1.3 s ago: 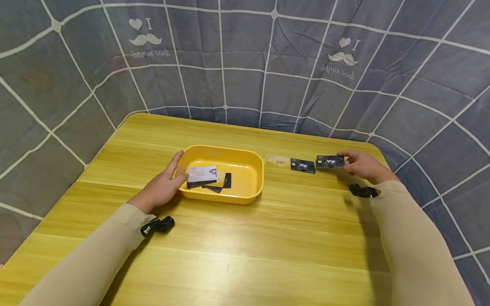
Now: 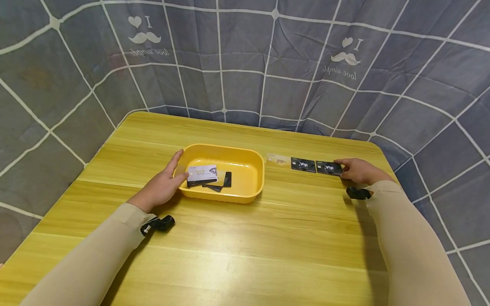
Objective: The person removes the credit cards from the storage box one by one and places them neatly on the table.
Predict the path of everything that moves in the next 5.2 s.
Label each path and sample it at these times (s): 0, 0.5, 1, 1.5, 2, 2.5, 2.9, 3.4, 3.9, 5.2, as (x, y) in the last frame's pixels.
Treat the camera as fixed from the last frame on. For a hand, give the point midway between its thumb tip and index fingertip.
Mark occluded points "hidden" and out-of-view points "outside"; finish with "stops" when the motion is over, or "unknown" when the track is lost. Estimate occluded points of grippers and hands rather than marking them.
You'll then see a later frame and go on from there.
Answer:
right hand: (336, 169) (335, 169) (335, 169) (334, 169) (334, 170) (334, 169) (334, 167) (313, 145) (260, 140) (206, 156)

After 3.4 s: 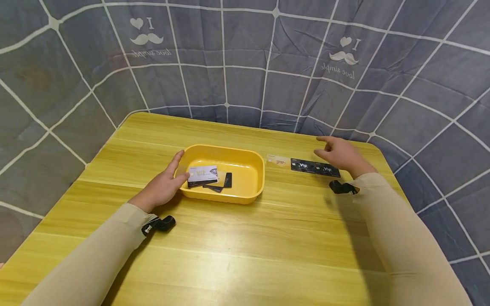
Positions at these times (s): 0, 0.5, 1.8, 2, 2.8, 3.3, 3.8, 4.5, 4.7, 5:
right hand: (313, 146) (260, 141) (206, 157) (205, 163) (211, 175) (210, 176) (212, 175) (213, 172) stops

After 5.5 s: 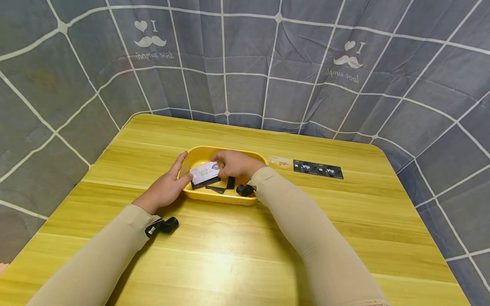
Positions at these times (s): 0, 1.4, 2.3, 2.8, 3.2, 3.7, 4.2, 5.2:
white VIP card: (205, 173) (205, 172) (205, 173) (205, 172) (205, 172) (211, 167) (228, 155) (291, 167)
right hand: (212, 169) (213, 168) (212, 168) (212, 168) (212, 167) (218, 163) (237, 152) (297, 167)

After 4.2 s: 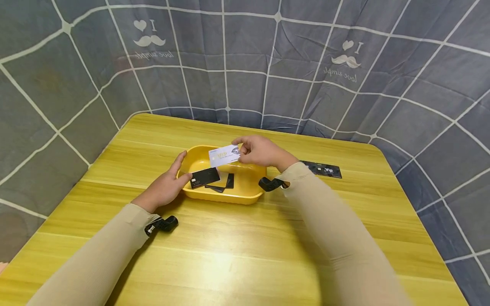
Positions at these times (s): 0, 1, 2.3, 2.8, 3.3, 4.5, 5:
white VIP card: (224, 156) (288, 169) (283, 173) stops
right hand: (233, 152) (295, 169) (289, 175) (289, 176) (288, 175) (288, 175) (291, 164)

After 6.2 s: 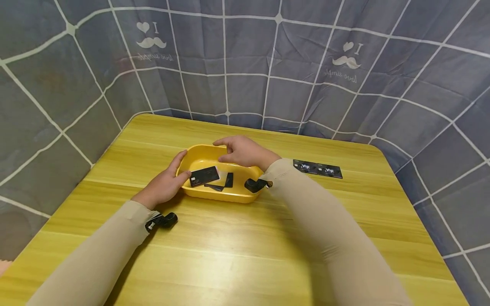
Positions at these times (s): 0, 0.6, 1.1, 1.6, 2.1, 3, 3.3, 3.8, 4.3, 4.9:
right hand: (213, 153) (204, 161) (207, 171) (209, 175) (208, 176) (208, 176) (208, 176) (207, 173) (206, 170) (208, 165)

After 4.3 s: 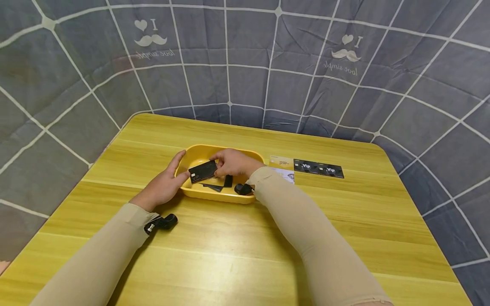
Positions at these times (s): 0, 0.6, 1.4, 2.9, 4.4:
plain black chip card: (203, 172) (206, 168) (255, 145) (314, 171) (312, 172)
right hand: (209, 167) (211, 163) (262, 141) (320, 169) (318, 173)

